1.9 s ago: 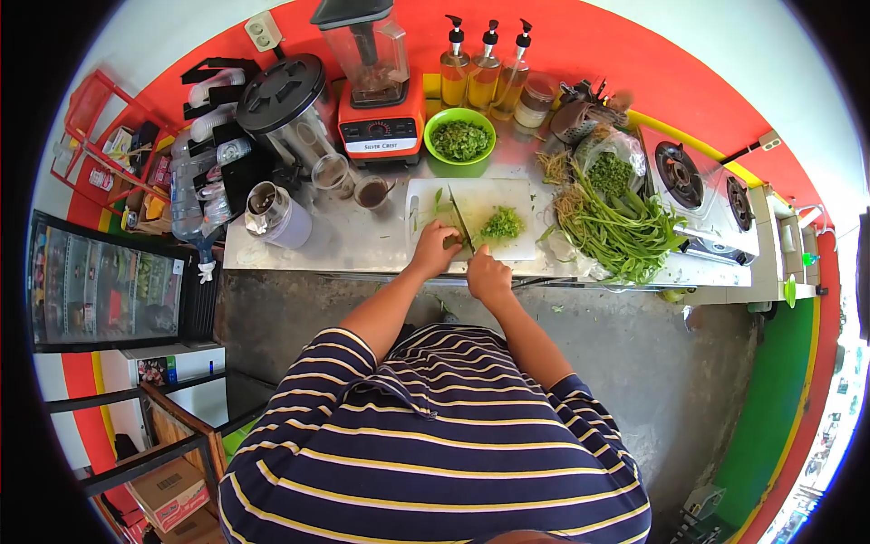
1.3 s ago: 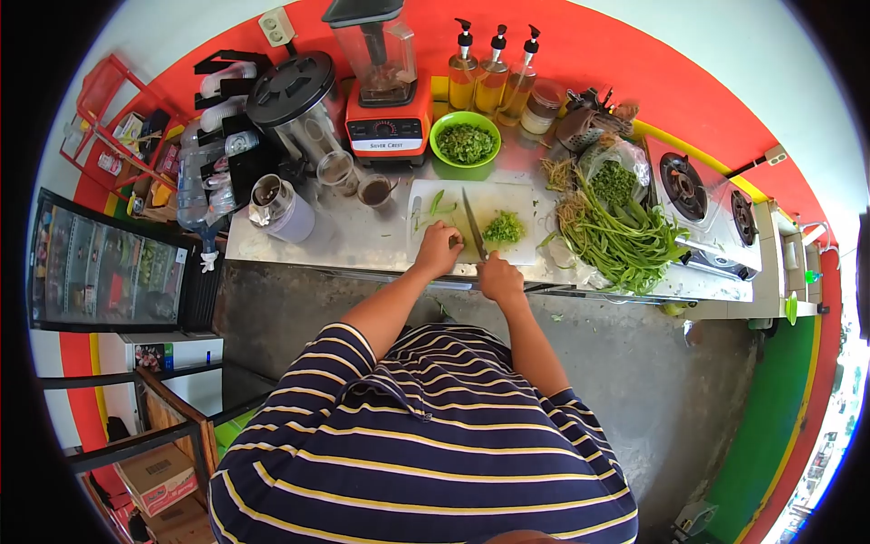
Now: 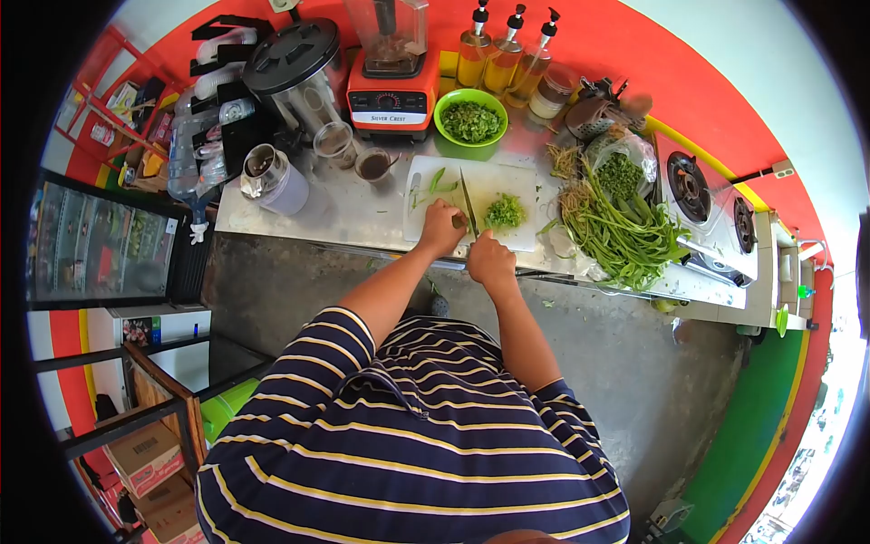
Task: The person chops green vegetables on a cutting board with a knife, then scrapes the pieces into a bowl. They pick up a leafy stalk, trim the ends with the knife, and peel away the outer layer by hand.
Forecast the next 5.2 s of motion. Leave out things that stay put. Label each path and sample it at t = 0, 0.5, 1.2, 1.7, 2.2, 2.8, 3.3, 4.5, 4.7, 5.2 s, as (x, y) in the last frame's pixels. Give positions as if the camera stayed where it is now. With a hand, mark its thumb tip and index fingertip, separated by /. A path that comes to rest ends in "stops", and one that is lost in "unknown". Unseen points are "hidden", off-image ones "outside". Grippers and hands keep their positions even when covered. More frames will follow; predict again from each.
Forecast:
kitchen knife: (470, 211) (468, 216) (483, 203) (484, 230) (502, 219) (483, 219) stops
green stalk piece: (436, 180) (436, 180) (436, 180) (451, 193) (464, 216) stops
left hand: (463, 228)/(463, 220) (462, 227)/(461, 223) (424, 198)/(422, 187) (439, 201)/(436, 196) (454, 220)/(455, 216) (445, 229)/(449, 225) (446, 229)/(450, 226) (460, 224)/(449, 226) stops
right hand: (479, 247)/(488, 240) (476, 255)/(485, 245) (490, 232)/(500, 227) (504, 255)/(511, 244) (508, 252)/(511, 257) (484, 249)/(497, 252) (479, 250)/(491, 248) (489, 251)/(495, 250) stops

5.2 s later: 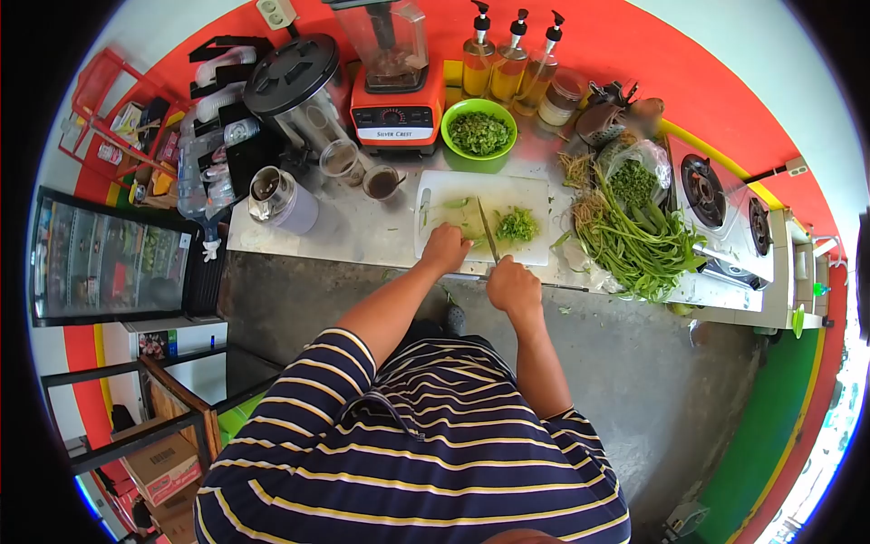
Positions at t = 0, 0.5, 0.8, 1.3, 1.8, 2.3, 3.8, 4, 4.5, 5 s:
green stalk piece: (474, 237) (474, 236) (474, 234) (473, 235) (474, 236) (471, 235) (454, 242) (458, 240) (466, 239) (465, 238)
left hand: (471, 239)/(458, 244) (470, 239)/(458, 242) (469, 242)/(459, 240) (469, 241)/(460, 241) (470, 241)/(460, 241) (470, 240)/(459, 242) (457, 250)/(442, 237) stops
right hand: (501, 271)/(509, 268) (490, 266)/(505, 265) (492, 259)/(508, 257) (486, 266)/(500, 262) (485, 263)/(500, 262) (483, 267)/(500, 261) (489, 274)/(504, 272) (491, 276)/(506, 274) (487, 280)/(504, 278) (495, 268)/(503, 265)

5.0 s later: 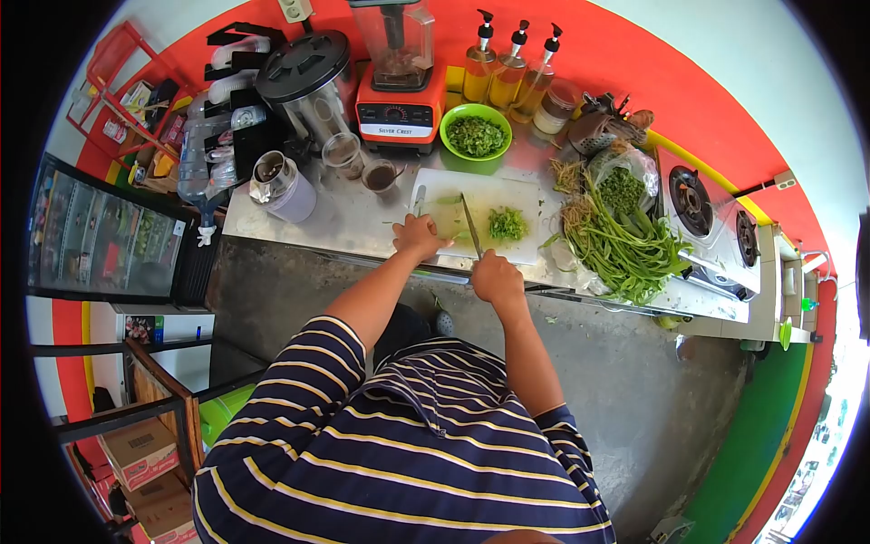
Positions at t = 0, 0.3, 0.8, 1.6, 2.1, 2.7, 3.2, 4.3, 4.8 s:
left hand: (450, 241)/(433, 231) (449, 242)/(432, 233) (450, 243)/(432, 234) (449, 243)/(432, 231) (449, 242)/(431, 231) (450, 243)/(433, 233) (464, 235)/(464, 231) (456, 243)/(445, 229) (455, 242)/(448, 233)
right hand: (484, 262)/(492, 260) (479, 271)/(488, 268) (479, 265)/(489, 262) (470, 264)/(481, 258) (465, 265)/(477, 260) (464, 264)/(479, 262) (481, 265)/(494, 264) (479, 265)/(487, 257) (470, 271)/(479, 265)

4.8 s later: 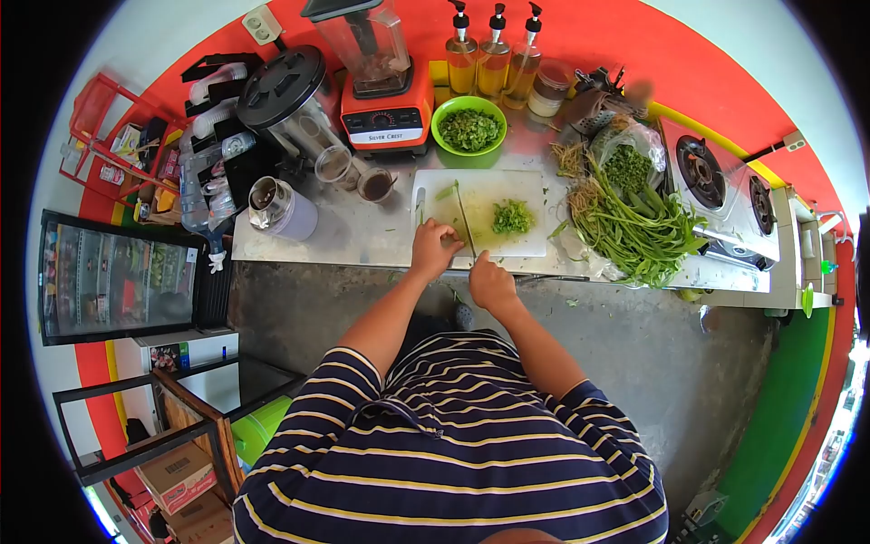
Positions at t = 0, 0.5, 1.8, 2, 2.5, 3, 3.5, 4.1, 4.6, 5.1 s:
kitchen knife: (466, 226) (465, 225) (470, 254) (489, 250) (475, 238) (497, 216) (466, 220) (460, 211) (459, 209) (458, 217)
green stalk piece: (444, 192) (444, 192) (444, 192) (444, 192) (451, 207) (451, 228) stops
left hand: (460, 242)/(453, 234) (460, 242)/(458, 238) (424, 204)/(421, 196) (428, 210)/(424, 204) (406, 229)/(403, 230) (435, 236)/(432, 232) (431, 239)/(428, 237) stops
right hand: (478, 270)/(487, 263) (476, 262)/(485, 255) (493, 281)/(503, 273) (504, 278)/(512, 270) (491, 265)/(499, 264) (500, 248)/(509, 254) (470, 256)/(482, 256) (466, 252)/(478, 247) (462, 240)/(477, 233) (470, 254)/(480, 240)

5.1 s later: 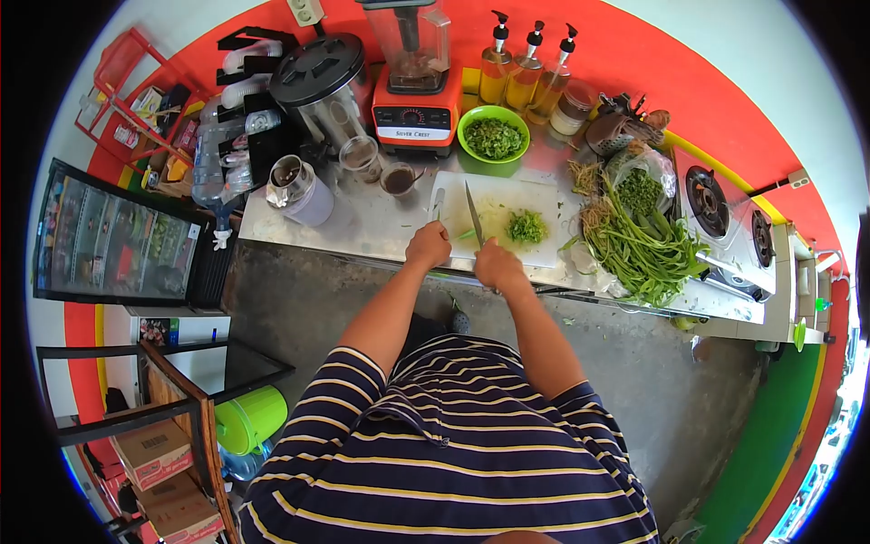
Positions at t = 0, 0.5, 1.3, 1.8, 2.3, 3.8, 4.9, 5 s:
kitchen knife: (476, 220) (470, 221) (466, 216) (465, 214) (462, 219) (456, 226) (459, 222) (473, 223)
right hand: (483, 258)/(494, 245) (474, 261)/(486, 250) (473, 261)/(482, 248) (474, 254)/(483, 243) (472, 261)/(481, 248) (466, 269)/(475, 257) (462, 261)/(476, 252) (472, 263)/(486, 257)

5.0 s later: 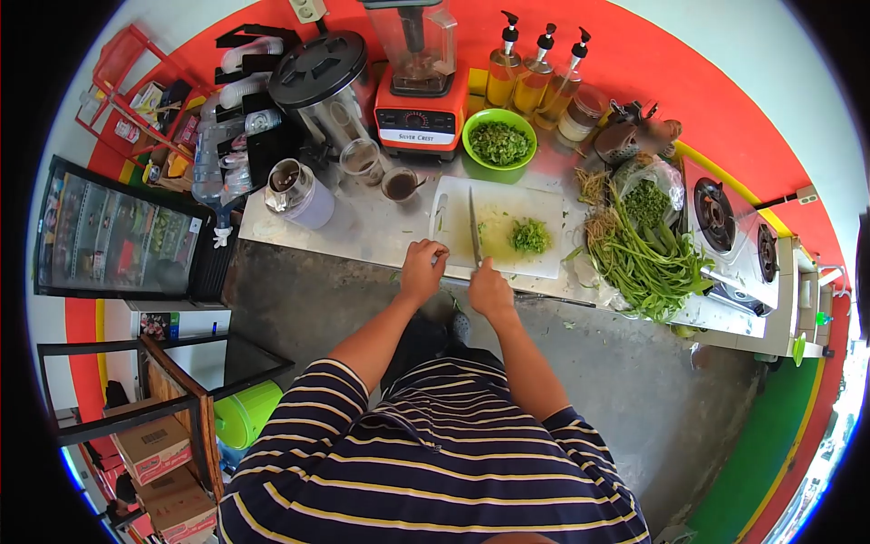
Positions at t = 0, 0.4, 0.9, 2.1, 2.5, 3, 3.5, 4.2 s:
kitchen knife: (476, 231) (508, 234) (486, 234) (480, 227) (479, 227) (474, 241) (472, 235) (505, 237)
left hand: (445, 253)/(446, 251) (477, 240)/(477, 234) (464, 237)/(455, 224) (466, 237)/(452, 222) (465, 239)/(453, 222) (465, 238)/(454, 221) (463, 236)/(455, 222) (438, 233)/(432, 218)
right hand: (473, 272)/(487, 266) (502, 272)/(516, 271) (489, 276)/(501, 270) (485, 270)/(495, 258) (485, 275)/(493, 261) (475, 287)/(485, 274) (473, 277)/(483, 267) (500, 283)/(511, 274)

